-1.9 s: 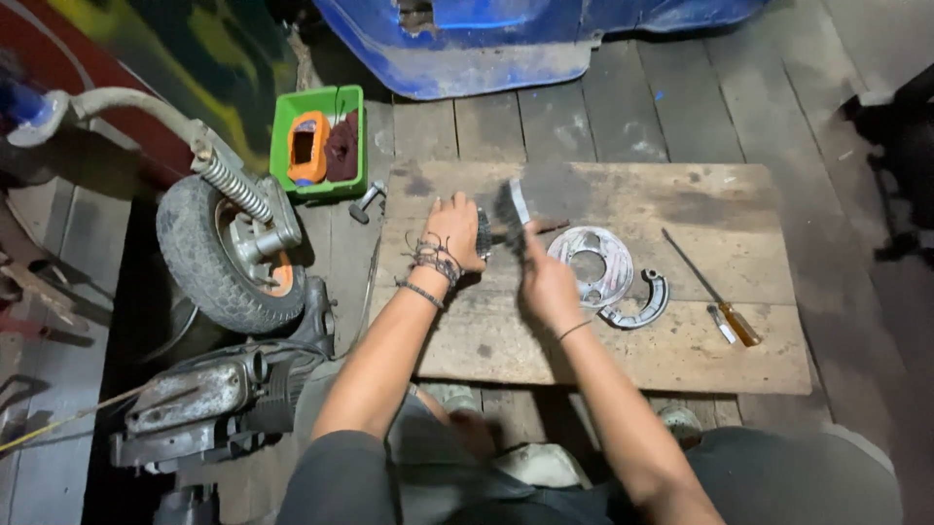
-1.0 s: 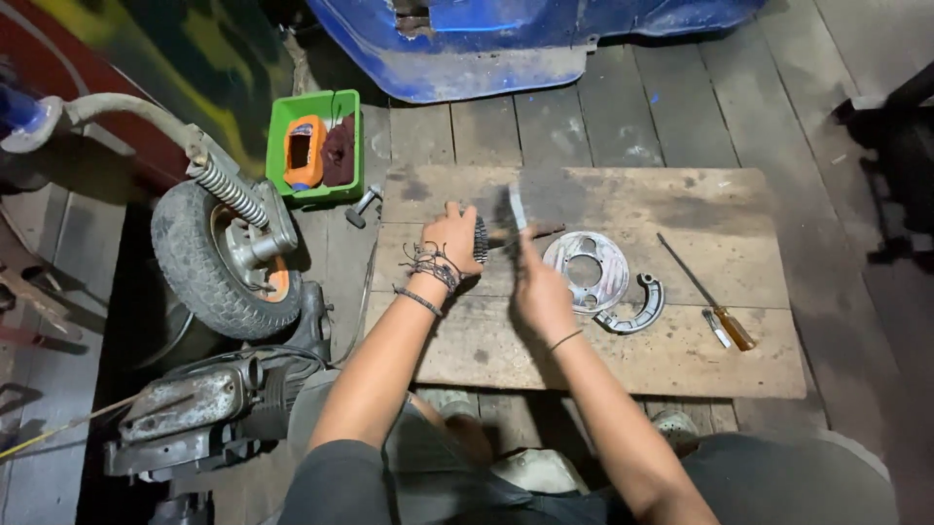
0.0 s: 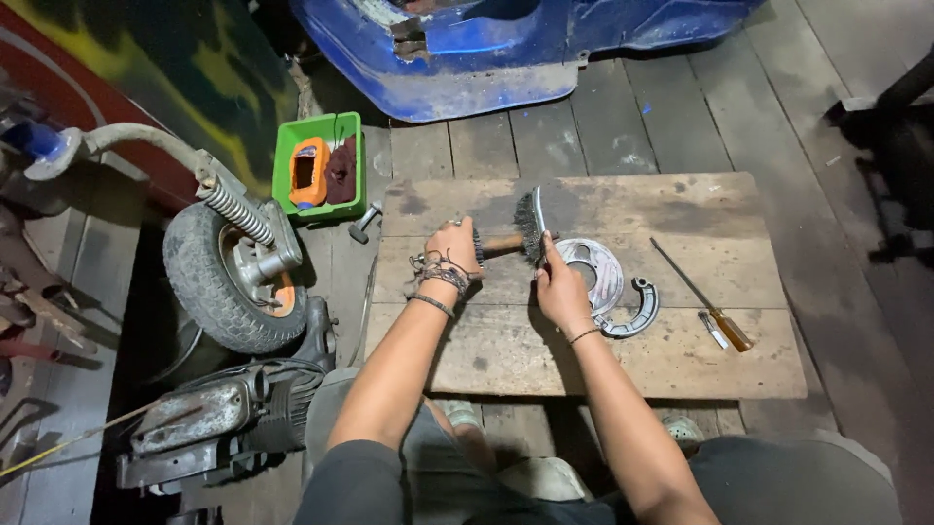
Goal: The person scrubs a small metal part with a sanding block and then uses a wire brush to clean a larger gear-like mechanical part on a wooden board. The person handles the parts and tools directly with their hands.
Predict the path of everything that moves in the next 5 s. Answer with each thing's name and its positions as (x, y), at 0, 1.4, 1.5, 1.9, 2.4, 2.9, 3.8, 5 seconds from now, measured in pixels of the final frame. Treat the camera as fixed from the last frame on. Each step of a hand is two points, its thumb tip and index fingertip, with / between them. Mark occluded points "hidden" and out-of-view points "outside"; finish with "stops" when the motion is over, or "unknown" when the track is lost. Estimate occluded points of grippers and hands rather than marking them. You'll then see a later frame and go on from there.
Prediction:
wire brush: (537, 227) (515, 232) (528, 228) (524, 228) (486, 244) (498, 229) (492, 216) (499, 244)
right hand: (540, 274)/(540, 235) (523, 283)/(516, 238) (537, 277)/(535, 237) (533, 282)/(528, 238) (498, 296)/(492, 260) (519, 279)/(508, 240) (506, 268)/(500, 224) (510, 294)/(505, 256)

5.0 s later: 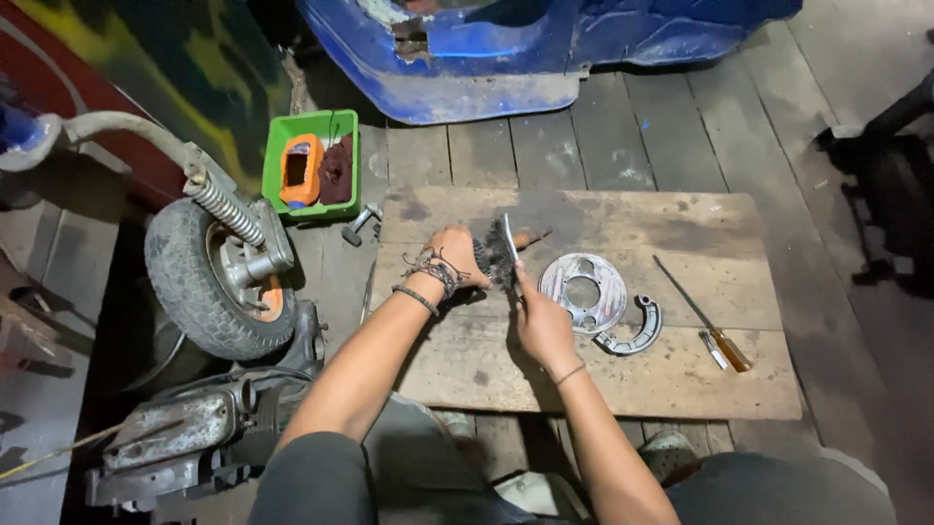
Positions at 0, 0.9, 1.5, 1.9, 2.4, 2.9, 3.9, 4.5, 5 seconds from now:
wire brush: (508, 255) (534, 201) (500, 238) (493, 228) (492, 231) (495, 229) (514, 230) (522, 261) (519, 264)
left hand: (492, 279)/(462, 246) (484, 293)/(463, 252) stops
right hand: (518, 308)/(513, 268) (531, 246)/(538, 209) (511, 284)/(506, 246) (503, 272)/(497, 233) (502, 277)/(498, 237) (502, 272)/(500, 234) (518, 281)/(517, 239) (528, 313)/(524, 271) (520, 316)/(523, 272)

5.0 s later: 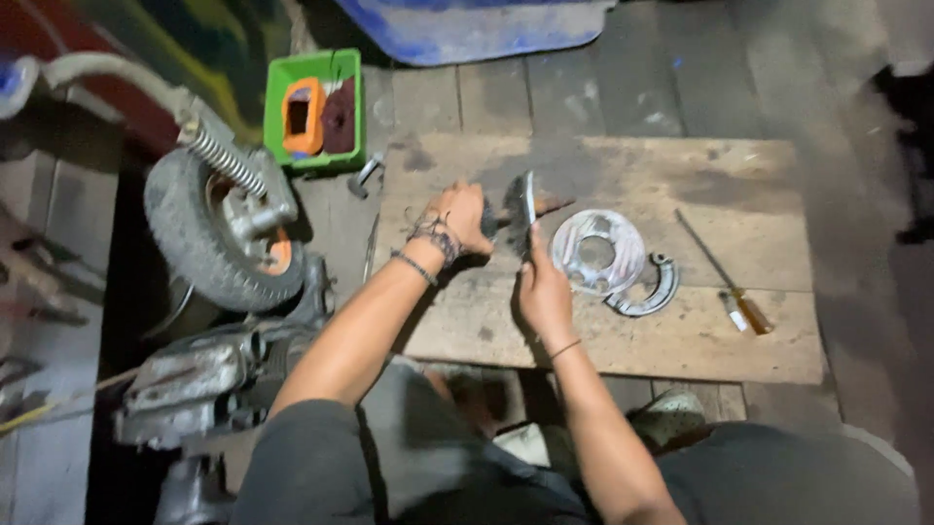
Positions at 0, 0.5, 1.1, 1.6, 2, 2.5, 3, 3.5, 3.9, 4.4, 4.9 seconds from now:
wire brush: (527, 216) (558, 213) (542, 214) (526, 195) (520, 204) (519, 222) (526, 225) (511, 204) (526, 216) (530, 192) (541, 224)
left hand: (489, 252)/(470, 206) (501, 257)/(470, 197) (482, 257)/(486, 193) (492, 261)/(478, 208) (495, 252)/(474, 204) (492, 252)/(474, 203) (497, 251)/(475, 202) (496, 251)/(476, 203) (497, 248)/(473, 198) (494, 250)/(476, 197) (488, 256)/(486, 196)
right hand: (527, 271)/(531, 224) (553, 262)/(565, 224) (539, 268)/(547, 221) (522, 257)/(525, 209) (522, 262)/(524, 215) (521, 280)/(523, 235) (530, 281)/(531, 238) (517, 257)/(517, 218) (527, 270)/(530, 227) (538, 241)/(536, 200) (542, 279)/(542, 242)

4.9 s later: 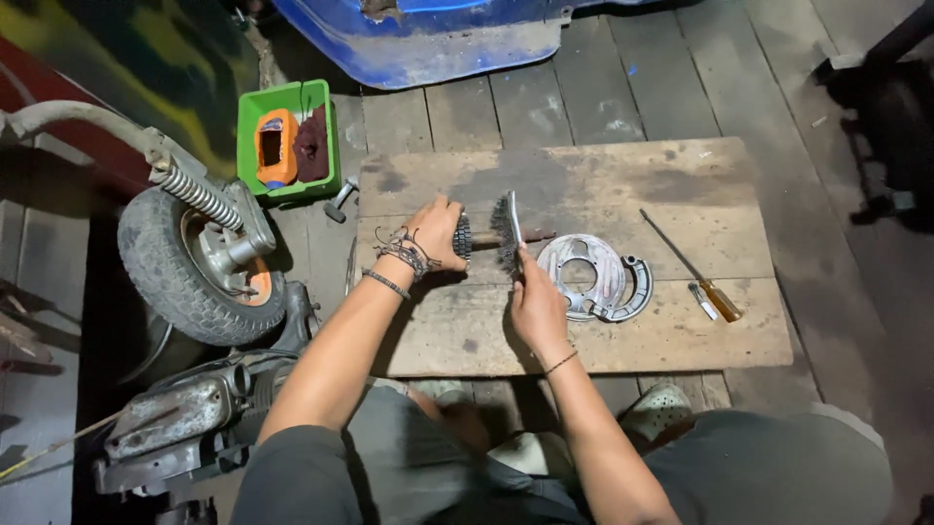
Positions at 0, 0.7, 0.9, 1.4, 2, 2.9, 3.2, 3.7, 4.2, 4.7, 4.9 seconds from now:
wire brush: (512, 233) (516, 240) (508, 206) (514, 206) (515, 207) (500, 180) (508, 193) (502, 189) (503, 189) (503, 189) (511, 221)
left hand: (465, 268)/(458, 211) (462, 271)/(452, 219) (464, 270)/(451, 219) (464, 265)/(450, 216) (459, 248)/(450, 199) (461, 253)/(453, 208) (460, 252)/(453, 208) (459, 255)/(453, 208) (461, 257)/(453, 210) (469, 265)/(455, 206) (468, 263)/(453, 208)
right hand: (518, 286)/(515, 250) (518, 288)/(518, 242) (518, 253)/(515, 209) (522, 253)/(520, 208) (522, 255)/(522, 213) (506, 227)/(504, 185) (515, 243)/(516, 199) (512, 236)/(507, 192) (510, 236)/(507, 191) (511, 239)/(506, 194) (521, 271)/(518, 226)

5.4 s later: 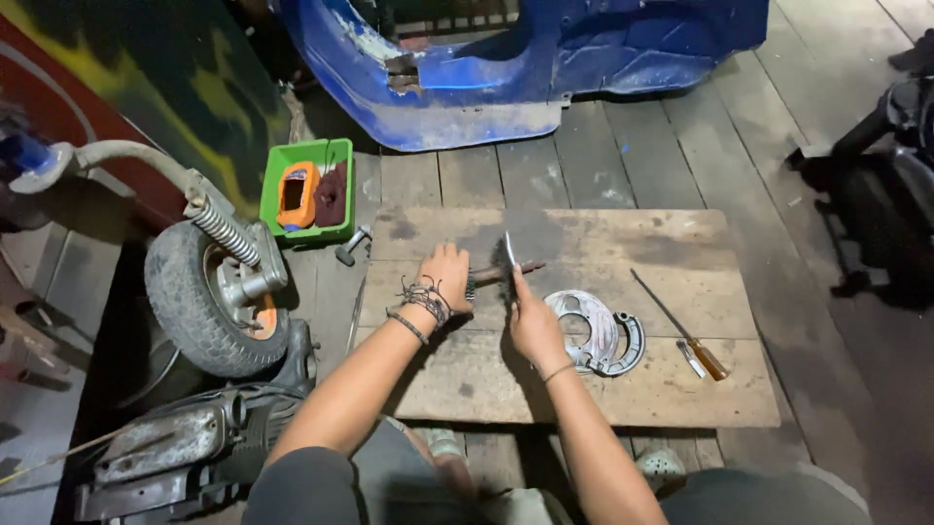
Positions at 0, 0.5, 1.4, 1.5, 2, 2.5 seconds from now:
right hand: (516, 309)/(514, 268) (512, 298)/(512, 258) (511, 290)/(510, 250) (513, 297)/(512, 255) (511, 308)/(510, 266) (511, 322)/(511, 279)

